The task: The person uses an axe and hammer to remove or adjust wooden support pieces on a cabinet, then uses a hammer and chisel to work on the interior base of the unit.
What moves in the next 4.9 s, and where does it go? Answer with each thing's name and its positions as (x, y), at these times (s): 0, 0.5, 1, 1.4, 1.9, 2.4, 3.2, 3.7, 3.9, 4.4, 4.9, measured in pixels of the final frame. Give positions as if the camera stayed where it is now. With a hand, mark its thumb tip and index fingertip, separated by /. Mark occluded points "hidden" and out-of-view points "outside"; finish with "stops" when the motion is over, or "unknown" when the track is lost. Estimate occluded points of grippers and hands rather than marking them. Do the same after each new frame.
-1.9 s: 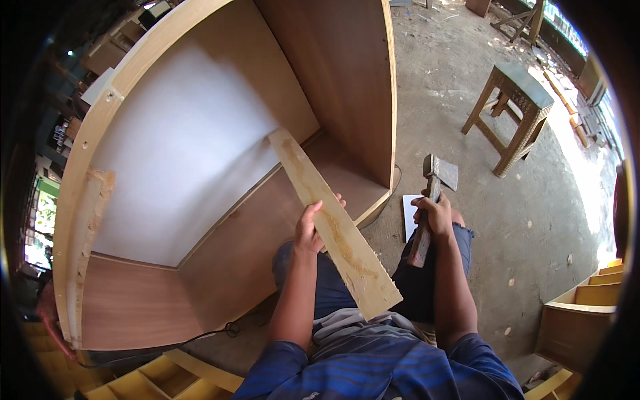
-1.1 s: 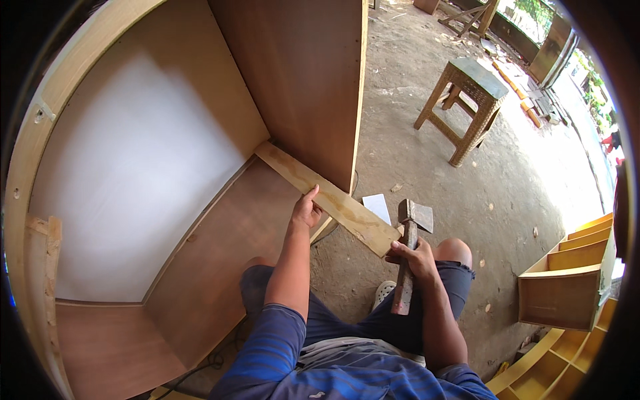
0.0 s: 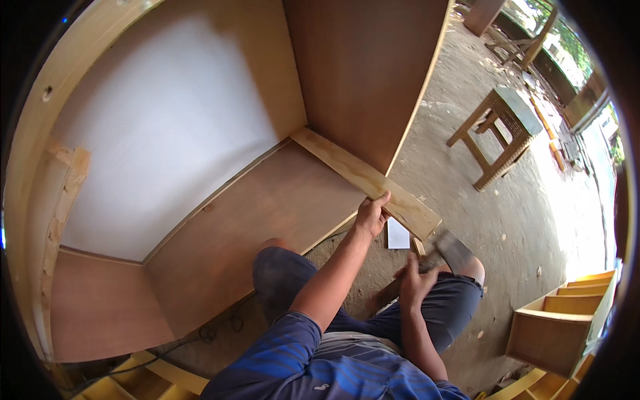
light wooden plank: (366, 178) (367, 177) (368, 177) (371, 174) (369, 174) (319, 208) (315, 208) (286, 220) (288, 218) (295, 216) (288, 217)
axe with wooden handle: (425, 264) (424, 262) (424, 263) (432, 263) (424, 260) (432, 277) (398, 280) (373, 310) (370, 291) (374, 293) (377, 295)
left hand: (387, 191)/(388, 187) (388, 188)/(389, 185) (390, 190)/(390, 186) (391, 188)/(392, 184) (387, 187)/(387, 184) (331, 226)/(334, 220) (322, 221)/(325, 218) (290, 235)/(299, 233) (294, 229)/(301, 227) (304, 225)/(309, 225) (292, 229)/(299, 227)
right hand: (419, 254)/(426, 256) (411, 254)/(423, 254) (409, 256)/(420, 255) (419, 251)/(429, 251) (410, 253)/(419, 253) (415, 269)/(427, 265) (377, 275)/(383, 274) (354, 310)/(363, 297) (357, 293)/(365, 283) (359, 287)/(368, 280) (361, 290)/(372, 284)

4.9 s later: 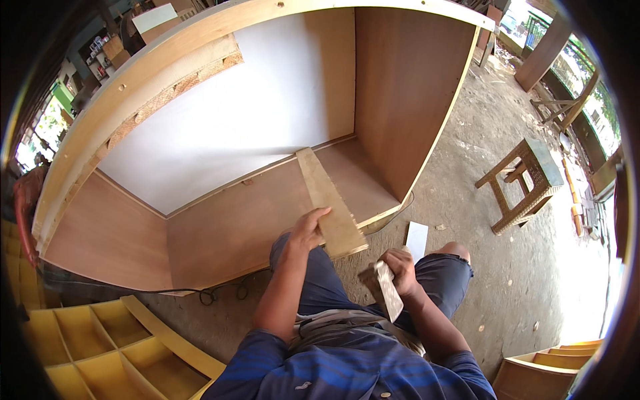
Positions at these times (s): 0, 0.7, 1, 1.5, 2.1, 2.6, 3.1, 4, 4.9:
light wooden plank: (326, 198) (310, 205) (311, 202) (311, 205) (253, 226) (256, 219) (260, 215) (292, 243) (274, 272)
axe with wooden handle: (386, 280) (373, 288) (375, 283) (375, 273) (327, 293) (317, 289) (323, 271) (349, 268) (333, 285)
left hand: (327, 208)/(332, 210) (307, 212)/(316, 212) (311, 210)/(318, 209) (310, 214)/(316, 214) (247, 244)/(254, 239) (253, 227)/(263, 227) (259, 226)/(267, 224) (311, 270)/(315, 268) (305, 304)/(296, 298)
right hand: (373, 272)/(385, 268) (357, 285)/(364, 272) (360, 274)/(367, 268) (366, 275)/(375, 266) (317, 299)/(320, 287) (306, 292)/(308, 282) (318, 275)/(321, 263) (336, 261)/(339, 264) (318, 281)/(323, 283)

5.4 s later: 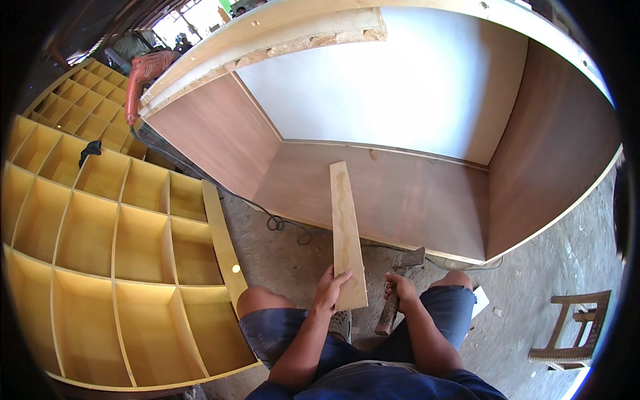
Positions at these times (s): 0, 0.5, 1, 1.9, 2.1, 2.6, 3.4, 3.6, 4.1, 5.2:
light wooden plank: (346, 232) (350, 230) (351, 231) (355, 225) (355, 226) (366, 225) (375, 219) stops
axe with wooden handle: (396, 290) (400, 298) (398, 303) (393, 302) (397, 305) (406, 310) (411, 304) (407, 307) (420, 288) (415, 292)
left hand: (350, 272)/(349, 265) (357, 271)/(354, 264) (357, 272)/(353, 263) (361, 265)/(359, 259) (362, 271)/(360, 264) (373, 273)/(371, 267) (393, 272)/(395, 272) (391, 264)/(392, 264) (335, 246)/(331, 229) (352, 225)/(351, 222)
right hand: (387, 275)/(389, 279) (393, 282)/(393, 288) (391, 286)/(391, 294) (393, 286)/(391, 298) (399, 287)/(393, 299) (405, 289)/(404, 296) (407, 290)/(407, 290) (404, 292)/(404, 294) (420, 283)/(429, 282) (394, 310)/(403, 306)

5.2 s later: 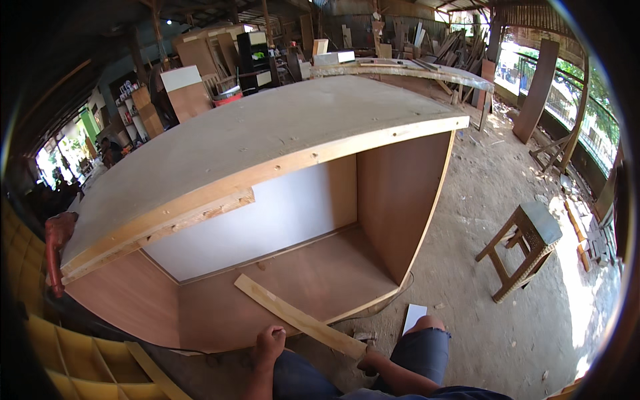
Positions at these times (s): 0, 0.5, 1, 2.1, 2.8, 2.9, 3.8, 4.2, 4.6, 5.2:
axe with wooden handle: (365, 345) (379, 329) (382, 317) (385, 310) (393, 304) stops
red corded electric drill: (57, 238) (57, 238) (57, 238) (57, 238) (56, 230) (58, 231) outside outside outside (272, 383)
left hand: (281, 330)/(279, 329) (283, 325)/(281, 323) (216, 226)/(180, 203) (202, 206)/(182, 187) (53, 223)/(42, 228) (61, 232)/(52, 238) outside/(124, 394) outside outside (264, 383)/(279, 392)
right hand: (360, 367)/(364, 360) (377, 323)/(383, 318) (378, 311)/(381, 309) (387, 299)/(394, 295) (407, 293)/(416, 288) (406, 291)/(414, 286) (345, 160)/(350, 128) (313, 166)/(310, 131) (325, 157)/(324, 123) (316, 160)/(319, 127)

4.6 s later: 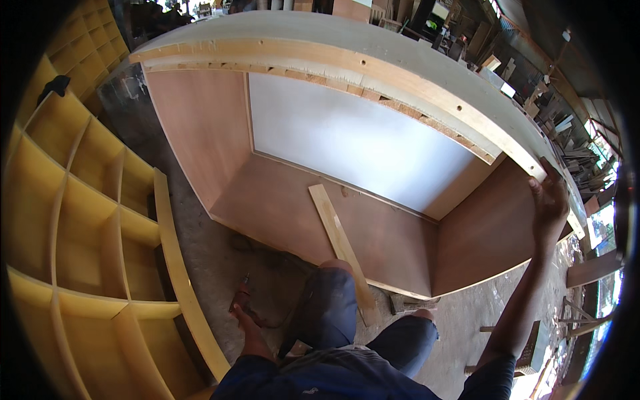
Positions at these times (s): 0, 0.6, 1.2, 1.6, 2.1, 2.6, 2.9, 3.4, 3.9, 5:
light wooden plank: (340, 246) (340, 246) (340, 246) (340, 246) (340, 246) (340, 246) (340, 246) (334, 245) (289, 258) (281, 229)
red corded electric drill: (242, 299) (282, 298) (308, 302) (326, 304) (349, 305) stops
left hand: (231, 302)/(240, 311) (268, 291)/(271, 307) (308, 281)/(307, 286) (285, 242)/(282, 244) (315, 91)/(312, 56) (339, 77)/(335, 39) (318, 61)/(303, 31) (314, 77)/(304, 36) (300, 228)/(296, 231) (323, 230)/(321, 224)
right hand: (532, 180)/(544, 161) (530, 177)/(543, 161) (524, 178)/(539, 160) (527, 177)/(542, 163) (527, 177)/(542, 165) (530, 175)/(542, 168) (435, 253)/(440, 248) (348, 295)/(355, 296) (356, 299)/(349, 303) (380, 311)/(393, 304)

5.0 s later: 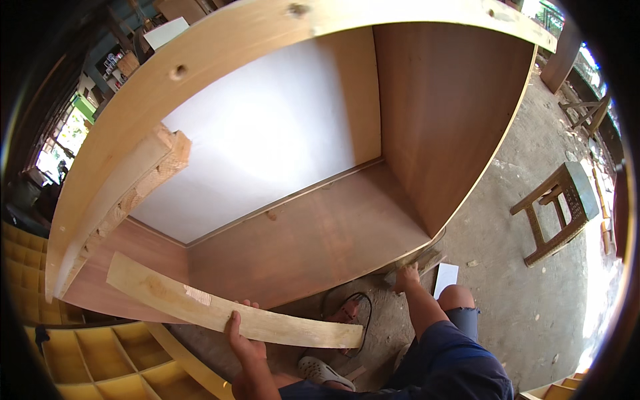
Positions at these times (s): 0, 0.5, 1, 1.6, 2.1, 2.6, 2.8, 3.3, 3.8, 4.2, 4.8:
light wooden plank: (228, 316) (266, 324) (304, 369) (559, 140) outside outside outside (290, 9) (256, 11) (205, 3) (174, 85)
axe with wooden handle: (416, 270) (421, 297) (554, 381) hidden (608, 253) (550, 119) (527, 92) (437, 43) (361, 26) (283, 31) (197, 77)
left hand: (235, 312)/(237, 302) (241, 312)/(253, 304) (256, 356)/(273, 349) unknown
right hand: (393, 291)/(402, 271) (374, 307)/(402, 298) (519, 344)/(514, 362) (573, 344)/(548, 381) (601, 245)/(596, 271) (563, 149)/(566, 154) (535, 105)/(537, 106) (458, 48)/(458, 50) (366, 31)/(366, 30) (280, 44)/(281, 43) (200, 98)/(201, 95)

